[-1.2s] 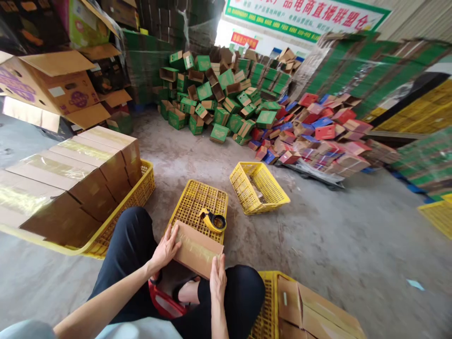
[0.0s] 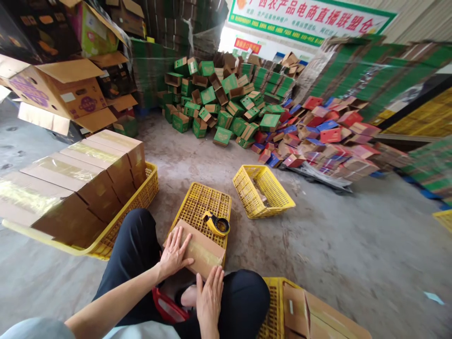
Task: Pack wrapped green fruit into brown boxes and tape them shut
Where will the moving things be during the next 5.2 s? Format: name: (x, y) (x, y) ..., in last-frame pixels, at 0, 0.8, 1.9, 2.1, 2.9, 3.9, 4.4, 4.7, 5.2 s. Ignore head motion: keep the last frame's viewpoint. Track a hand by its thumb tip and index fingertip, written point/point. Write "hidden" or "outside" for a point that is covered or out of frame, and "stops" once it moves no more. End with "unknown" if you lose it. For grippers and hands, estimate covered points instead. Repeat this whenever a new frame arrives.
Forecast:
taped brown cardboard box: (198, 250) (197, 249) (197, 250) (197, 251) (204, 254) (194, 241) (189, 242) stops
left hand: (192, 260)/(191, 235) (173, 257)/(178, 232) (178, 256)/(177, 230) (179, 247)/(173, 227) (189, 238)/(183, 232) (180, 248)/(183, 228) (176, 238)/(179, 223) (177, 236)/(178, 221) (183, 231)/(178, 213)
right hand: (196, 276)/(213, 266) (197, 271)/(209, 260) (210, 265)/(221, 254) (213, 264)/(219, 256) (198, 264)/(221, 246) (176, 252)/(183, 231) (194, 255)/(203, 237) (199, 247)/(213, 235) (202, 237)/(205, 223)

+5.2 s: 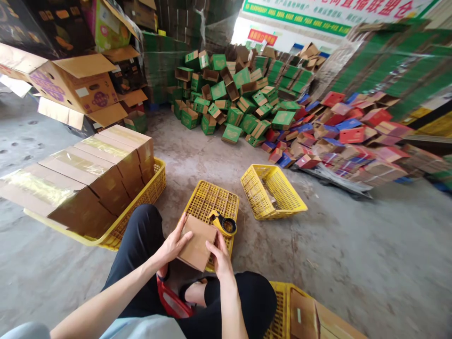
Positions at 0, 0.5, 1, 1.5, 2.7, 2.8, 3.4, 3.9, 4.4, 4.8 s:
left hand: (191, 232)/(185, 213) (191, 232)/(187, 214) (190, 230)/(188, 215) (192, 230)/(189, 215) (179, 236)/(178, 230) (178, 238)/(179, 232) (182, 237)/(181, 228) (181, 237)/(180, 227) (180, 236)/(181, 228) (181, 239)/(185, 227)
right hand: (209, 239)/(212, 224) (210, 248)/(213, 233) (212, 244)/(213, 232) (211, 255)/(209, 247) (229, 263)/(226, 258) (224, 261)/(225, 259) (194, 252)/(204, 242) (182, 241)/(190, 231) (177, 236)/(182, 225) (203, 255)/(210, 244)

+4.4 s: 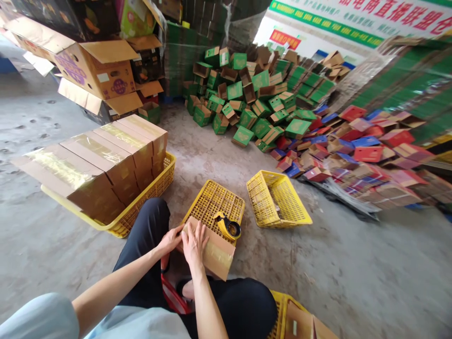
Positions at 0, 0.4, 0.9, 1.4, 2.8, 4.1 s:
taped brown cardboard box: (208, 249) (206, 246) (205, 248) (205, 250) (209, 246) (204, 261)
left hand: (187, 234)/(188, 226) (188, 237)/(192, 226) (199, 265)/(208, 248) (197, 265)/(204, 249) (195, 237)/(188, 222) (191, 241)/(188, 238)
right hand: (185, 233)/(189, 223) (208, 256)/(215, 246) (213, 265)/(224, 256) (197, 263)/(203, 251) (228, 252)/(235, 250) (226, 266)/(225, 264)

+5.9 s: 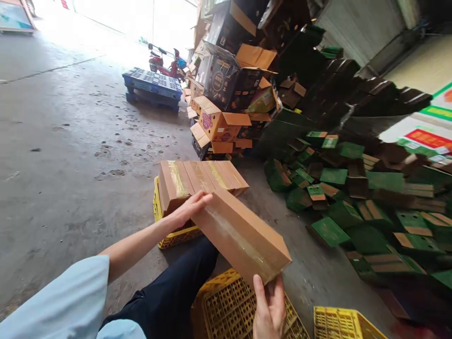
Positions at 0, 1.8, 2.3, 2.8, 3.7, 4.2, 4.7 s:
taped brown cardboard box: (239, 235) (176, 152) (188, 201) (209, 295) stops

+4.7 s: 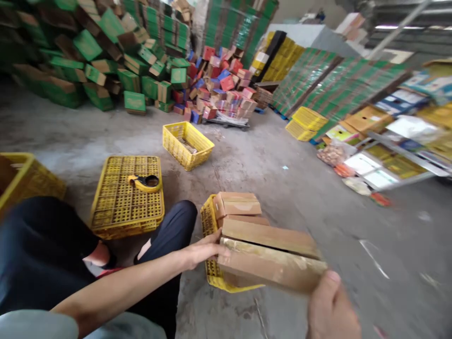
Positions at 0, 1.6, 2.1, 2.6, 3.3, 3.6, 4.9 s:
brown cardboard box with loose flaps: (270, 258) (124, 197) (124, 202) (127, 193) (133, 191) (132, 192) (128, 197)
left hand: (229, 255)/(231, 229) (102, 197)/(105, 190) (110, 198)/(111, 198) (115, 199)/(121, 178) (127, 199)/(123, 179) (126, 200)/(123, 179) (85, 195)/(78, 176)

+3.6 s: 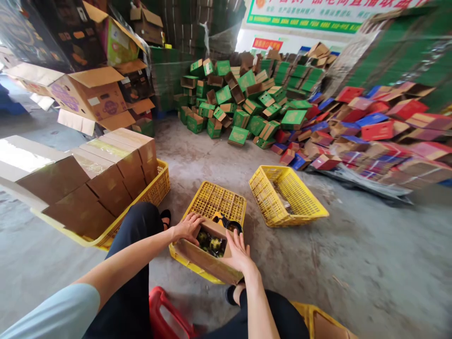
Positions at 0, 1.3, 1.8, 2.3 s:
brown cardboard box with loose flaps: (210, 250) (207, 258) stops
plastic-wrapped green fruit: (210, 243) (206, 252) stops
left hand: (199, 247)/(204, 220) (174, 224)/(178, 204) (180, 243)/(185, 220) (182, 241)/(184, 221)
right hand: (221, 259)/(226, 231) (245, 273)/(241, 266) (230, 272)/(242, 257) (230, 269)/(236, 253)

